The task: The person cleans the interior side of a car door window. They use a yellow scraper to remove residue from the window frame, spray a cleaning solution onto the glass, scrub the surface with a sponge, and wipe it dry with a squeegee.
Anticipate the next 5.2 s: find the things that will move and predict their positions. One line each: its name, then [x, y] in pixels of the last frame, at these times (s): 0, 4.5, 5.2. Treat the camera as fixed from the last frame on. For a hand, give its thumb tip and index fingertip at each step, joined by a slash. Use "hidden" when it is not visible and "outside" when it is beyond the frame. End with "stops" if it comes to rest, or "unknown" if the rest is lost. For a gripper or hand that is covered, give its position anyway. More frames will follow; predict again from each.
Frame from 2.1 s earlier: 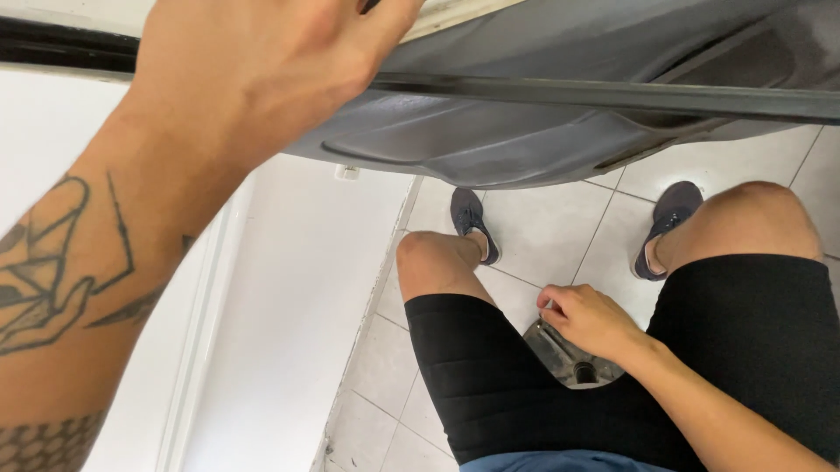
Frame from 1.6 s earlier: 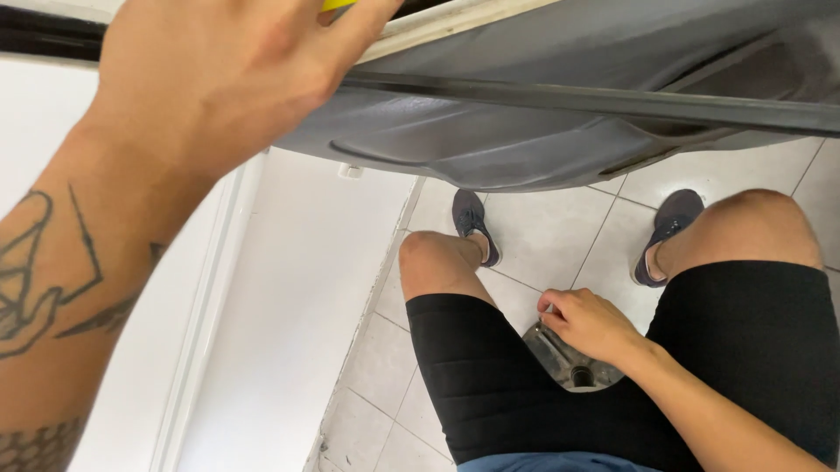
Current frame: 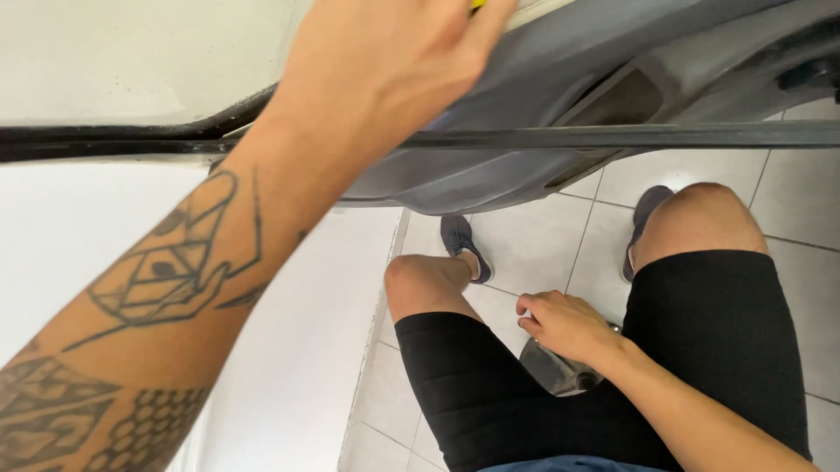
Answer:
right hand: [523, 317]/[523, 318] outside unknown

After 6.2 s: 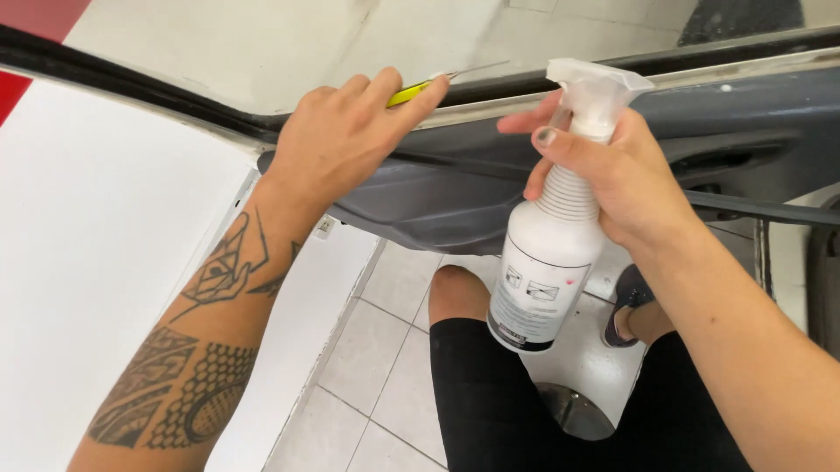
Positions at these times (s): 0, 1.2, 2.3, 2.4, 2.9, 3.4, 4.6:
yellow utility knife scraper: [408, 93] [281, 116] [372, 96] [437, 81] [561, 86] [684, 67] outside
white spray bottle: [551, 243] [425, 248] [527, 253] [553, 258] [800, 263] outside outside
left hand: [366, 102]/[435, 83] [245, 127]/[310, 104] [343, 108]/[408, 81] [394, 98]/[464, 68] [509, 95]/[570, 84] [623, 82]/[703, 60] [818, 53]/outside
right hand: [538, 136]/[543, 131] [380, 170]/[388, 169] [500, 154]/[508, 156] [527, 158]/[534, 164] [798, 128]/[806, 126] outside outside

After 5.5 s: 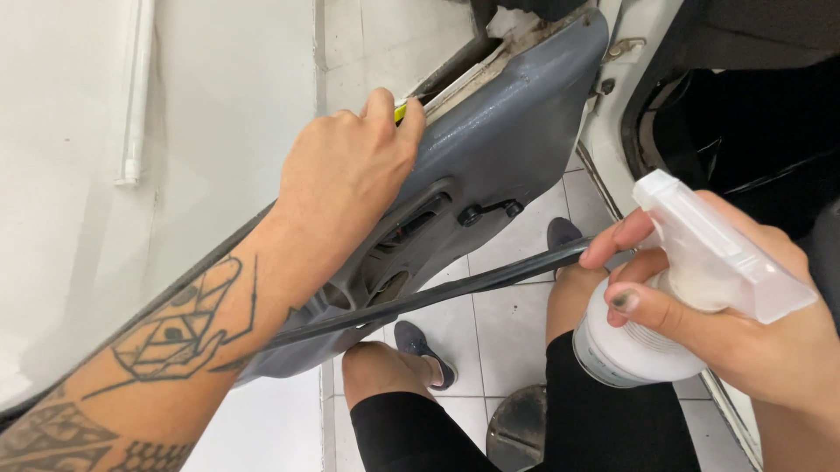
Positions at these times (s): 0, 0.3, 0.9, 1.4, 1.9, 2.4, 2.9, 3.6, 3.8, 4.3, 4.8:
yellow utility knife scraper: [400, 113] [431, 70] [378, 111] [278, 201] [382, 115] [395, 103] [249, 227] [236, 242] [254, 206] [257, 217] [265, 223]
white spray bottle: [656, 315] [636, 325] [584, 349] [517, 366] [539, 388] [555, 384] [510, 389] [388, 355] [383, 359] [394, 361] [390, 346]
left hand: [364, 138]/[397, 117] [376, 113]/[403, 116] [335, 154]/[382, 106] [241, 237]/[286, 188] [357, 147]/[371, 152] [367, 139]/[381, 142] [209, 261]/[236, 257] [217, 271]/[240, 225] [228, 246]/[251, 205] [235, 251]/[251, 233] [258, 248]/[248, 236]
right hand: [613, 299]/[617, 225] [594, 297]/[605, 235] [543, 301]/[545, 235] [477, 282]/[466, 215] [517, 325]/[501, 277] [533, 335]/[518, 277] [473, 318]/[465, 277] [321, 244]/[331, 245] [318, 252]/[322, 247] [329, 244]/[333, 242] [326, 232]/[335, 235]

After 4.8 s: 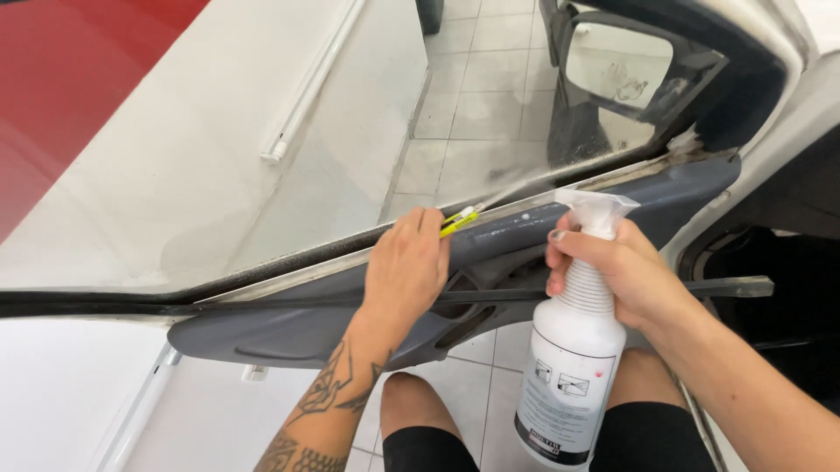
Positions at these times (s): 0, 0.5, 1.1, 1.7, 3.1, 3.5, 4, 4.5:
yellow utility knife scraper: [458, 224] [565, 215] [576, 214] [599, 155] [587, 174] [597, 182] [589, 180] [584, 183]
white spray bottle: [576, 344] [753, 338] [816, 323] [808, 337] [834, 327] [813, 318] [820, 300] [816, 290]
left hand: [443, 241]/[438, 230] [529, 220]/[546, 217] [527, 232]/[565, 191] [564, 178]/[618, 146] [557, 202]/[608, 167] [560, 206]/[616, 169] [555, 202]/[612, 166] [548, 207]/[600, 175]
right hand: [554, 239]/[552, 245] [734, 220]/[726, 213] [751, 250]/[755, 253] [757, 280]/[758, 277] [790, 277]/[793, 276] [775, 275]/[778, 272] [774, 264]/[780, 261] [759, 256]/[759, 250]

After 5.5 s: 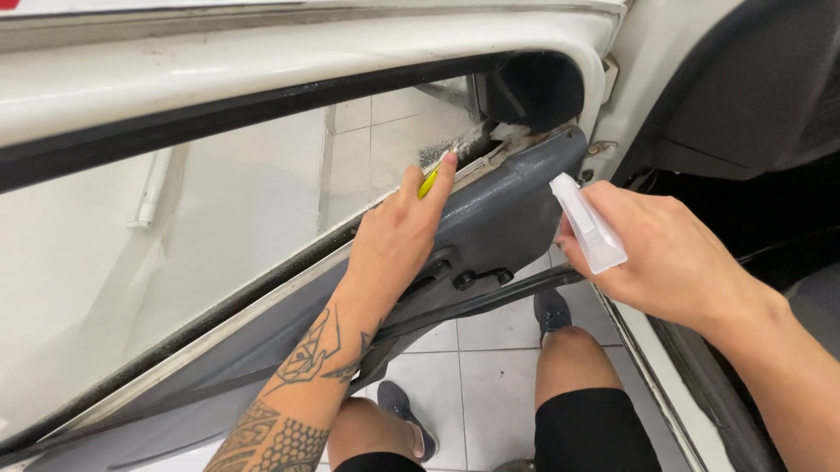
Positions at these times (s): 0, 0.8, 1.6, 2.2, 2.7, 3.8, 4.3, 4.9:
yellow utility knife scraper: [428, 182] [414, 215] outside outside outside outside outside outside
white spray bottle: [595, 243] [697, 334] [714, 403] outside outside [440, 420] [347, 425] outside
left hand: [401, 212]/[447, 161] [354, 274]/[403, 213] outside outside outside outside outside outside
right hand: [571, 247]/[583, 242] [617, 261]/[603, 242] [649, 311]/[614, 272] outside/[474, 442] [453, 409]/[461, 414] [369, 308]/[378, 321] [264, 343]/[273, 347] outside

